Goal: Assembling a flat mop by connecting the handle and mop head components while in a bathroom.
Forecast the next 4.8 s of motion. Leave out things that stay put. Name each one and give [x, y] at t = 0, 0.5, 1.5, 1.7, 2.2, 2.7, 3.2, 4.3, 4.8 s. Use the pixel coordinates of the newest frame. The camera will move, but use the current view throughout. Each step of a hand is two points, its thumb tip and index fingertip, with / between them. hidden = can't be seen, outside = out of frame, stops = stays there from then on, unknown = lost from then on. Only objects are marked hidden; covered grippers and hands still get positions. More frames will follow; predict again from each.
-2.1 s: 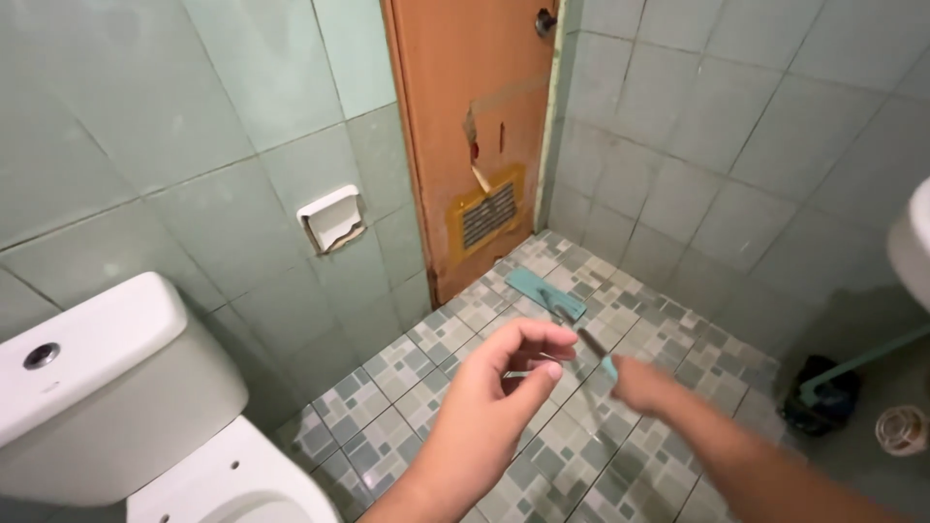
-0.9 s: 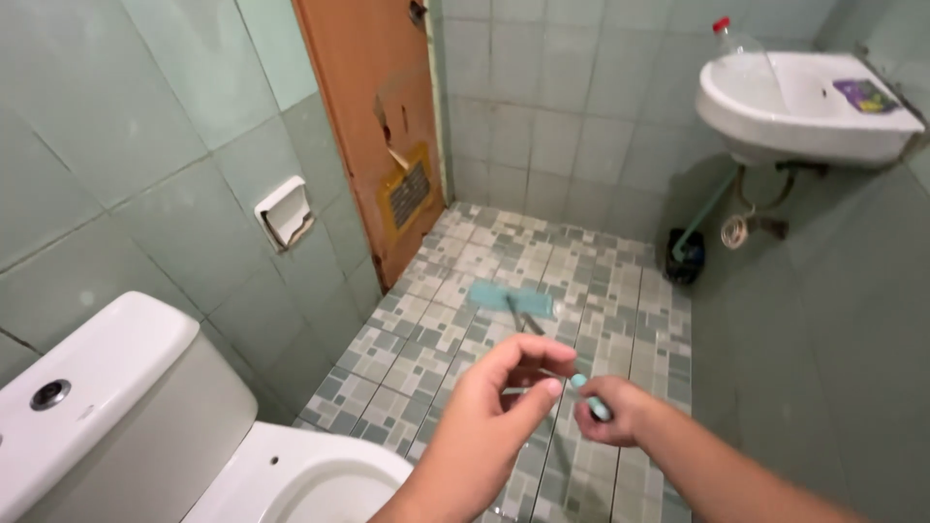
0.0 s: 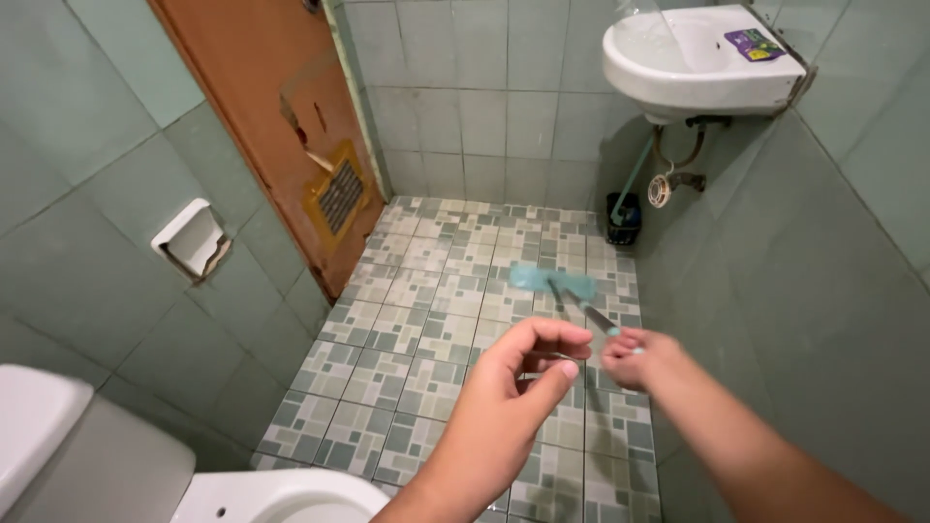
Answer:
teal flat mop with metal handle: [584, 307] [628, 288] [621, 289] [599, 295] [631, 306] [638, 285] [596, 336] [584, 337] [588, 264]
small thin white stick: hidden hidden hidden [598, 236] hidden hidden hidden [493, 380] [558, 264]
left hand: [572, 370]/[586, 342] [627, 275]/[638, 255] [626, 236]/[634, 219] [617, 240]/[624, 223] [613, 255]/[619, 237] [591, 299]/[600, 276] [508, 379]/[519, 350] [532, 376]/[545, 353] [592, 255]/[599, 239]
right hand: [623, 332]/[634, 340] [689, 317]/[686, 314] [671, 255]/[673, 252] [653, 253]/[664, 256] [672, 293]/[681, 298] [678, 301]/[676, 306] [627, 334]/[624, 336] [638, 408]/[616, 372] [638, 293]/[624, 271]

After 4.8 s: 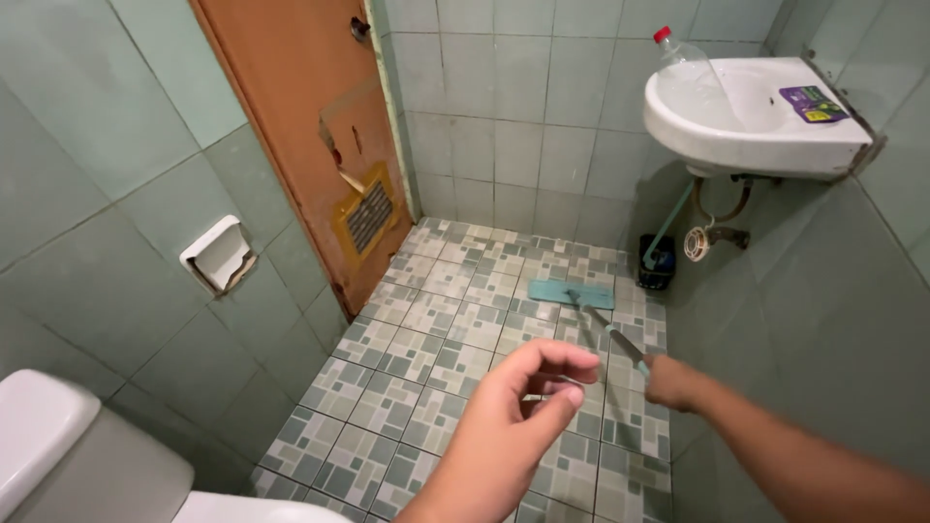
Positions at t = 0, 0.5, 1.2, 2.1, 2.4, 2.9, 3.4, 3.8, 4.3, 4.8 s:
teal flat mop with metal handle: [607, 328] [548, 424] [548, 424] [548, 424] [548, 424] [543, 427] [550, 375] [578, 334] [607, 293] [602, 330]
small thin white stick: [535, 398] [518, 409] [506, 418] hidden hidden hidden hidden [473, 374] [423, 296] [495, 208]
left hand: [578, 394]/[590, 371] [599, 294]/[605, 276] [525, 413]/[533, 398] [500, 482]/[503, 470] [502, 484]/[505, 473] [503, 490]/[506, 479] [523, 451]/[529, 435] [507, 368]/[516, 345] [476, 278]/[490, 250] [486, 234]/[508, 196]
right hand: [655, 390]/[641, 358] [695, 413]/[698, 401] [586, 516]/[586, 518] outside outside outside outside [595, 380]/[599, 382] [647, 327]/[640, 312] [678, 320]/[653, 306]

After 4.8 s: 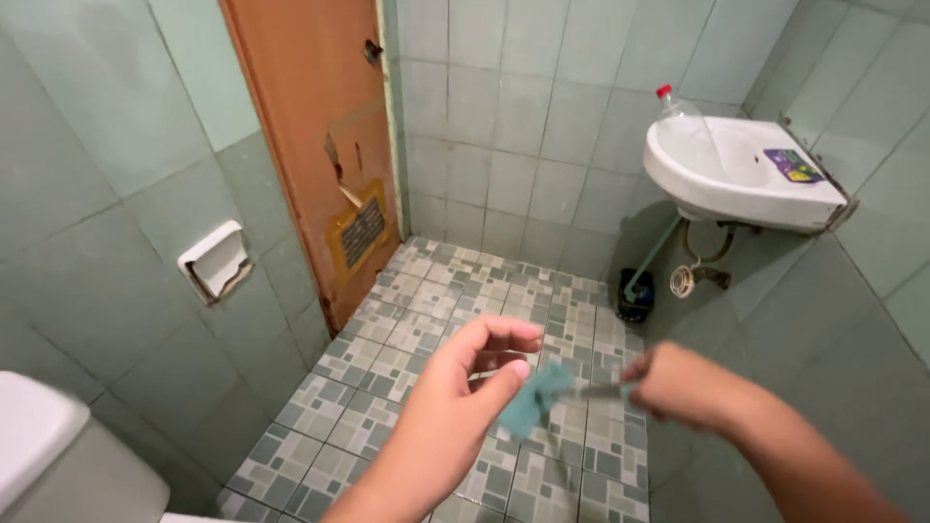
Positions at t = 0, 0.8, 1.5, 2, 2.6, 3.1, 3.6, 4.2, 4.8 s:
teal flat mop with metal handle: [578, 392] [588, 307] [587, 291] [586, 303] [567, 309] [501, 290] [503, 314] [505, 374] [485, 416]
small thin white stick: [521, 329] [574, 249] [601, 229] [595, 240] [560, 263] [526, 281] [492, 318] [478, 360] [461, 412]
left hand: [526, 369]/[539, 340] [602, 243]/[604, 229] [625, 224]/[624, 207] [618, 235]/[615, 218] [583, 255]/[577, 238] [552, 269]/[545, 250] [520, 304]/[513, 283] [505, 346]/[500, 319] [500, 392]/[493, 358]
right hand: [641, 401]/[622, 384] [636, 340]/[622, 331] [625, 313]/[610, 306] [640, 303]/[623, 302] [631, 299]/[625, 304] [544, 319]/[538, 321] [549, 329]/[556, 335] [567, 390]/[552, 385] [581, 417]/[540, 407]

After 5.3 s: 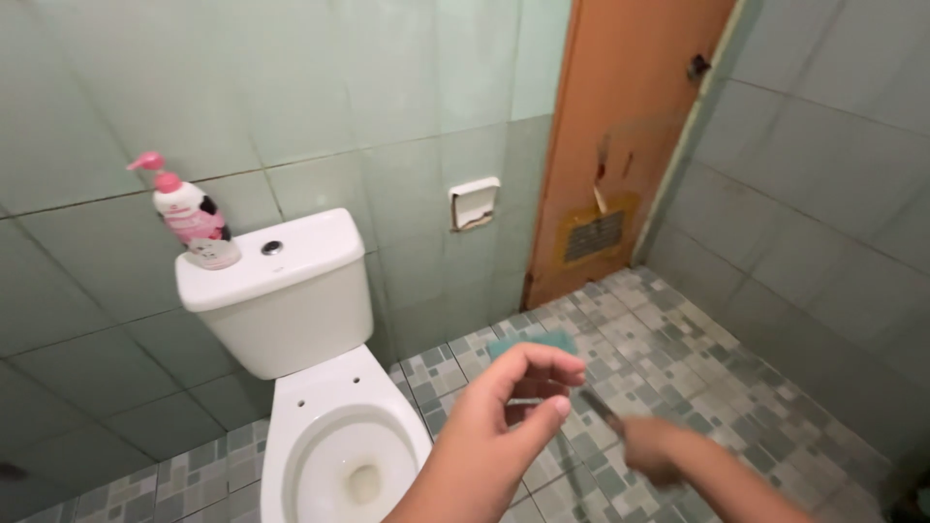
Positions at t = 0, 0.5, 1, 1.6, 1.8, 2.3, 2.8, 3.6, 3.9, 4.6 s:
teal flat mop with metal handle: [589, 397] [566, 380] [577, 382] [567, 405] [564, 377] [527, 378] [512, 328] [517, 283] [486, 306] [511, 274]
small thin white stick: [525, 401] [548, 380] [629, 364] [640, 388] [642, 370] [567, 333] [625, 294] [698, 246] [764, 238] hidden
left hand: [564, 404]/[571, 376] [588, 378]/[589, 356] [658, 345]/[651, 323] [666, 364]/[653, 339] [671, 350]/[657, 325] [597, 318]/[588, 292] [568, 263]/[554, 244] [695, 226]/[676, 217] [756, 217]/[736, 208] [758, 185]/[741, 178]
right hand: [638, 460]/[606, 424] [636, 443]/[598, 415] [680, 421]/[640, 406] [651, 425]/[632, 411] [613, 394]/[581, 390] [592, 347]/[552, 338] [576, 300]/[554, 308] [532, 233]/[536, 233] [509, 284]/[517, 284] [533, 259]/[533, 260]

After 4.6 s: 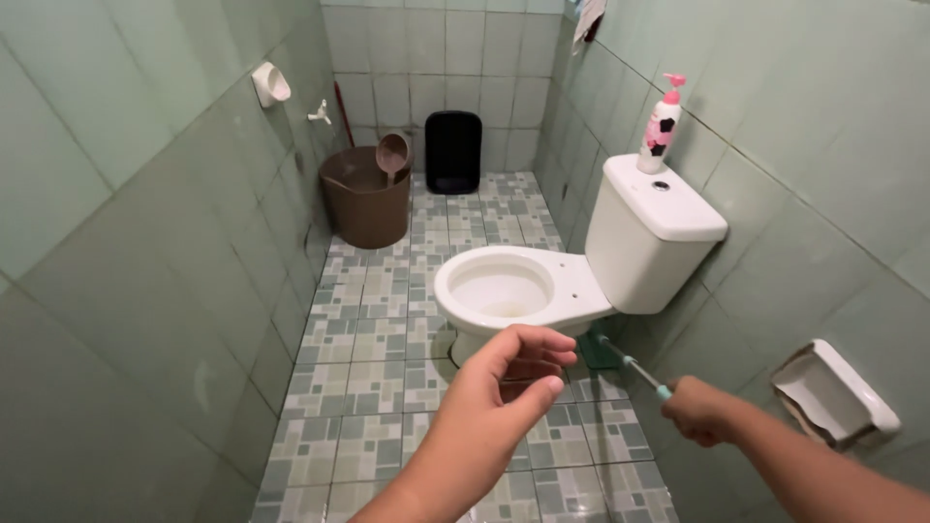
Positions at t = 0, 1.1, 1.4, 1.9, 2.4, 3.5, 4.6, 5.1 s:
teal flat mop with metal handle: [628, 362] [702, 451] [700, 374] [736, 465] [780, 487] [709, 515] [438, 438] [373, 332]
small thin white stick: hidden hidden hidden outside outside outside outside [207, 433]
left hand: [559, 387]/[572, 354] outside/[869, 498] outside/[902, 502] outside outside outside [381, 507]/[375, 462] [250, 413]/[247, 372]
right hand: [666, 412]/[665, 411] outside/[825, 514] [761, 444]/[769, 439] outside outside outside/[796, 516] [447, 449]/[459, 453] [392, 333]/[393, 338]

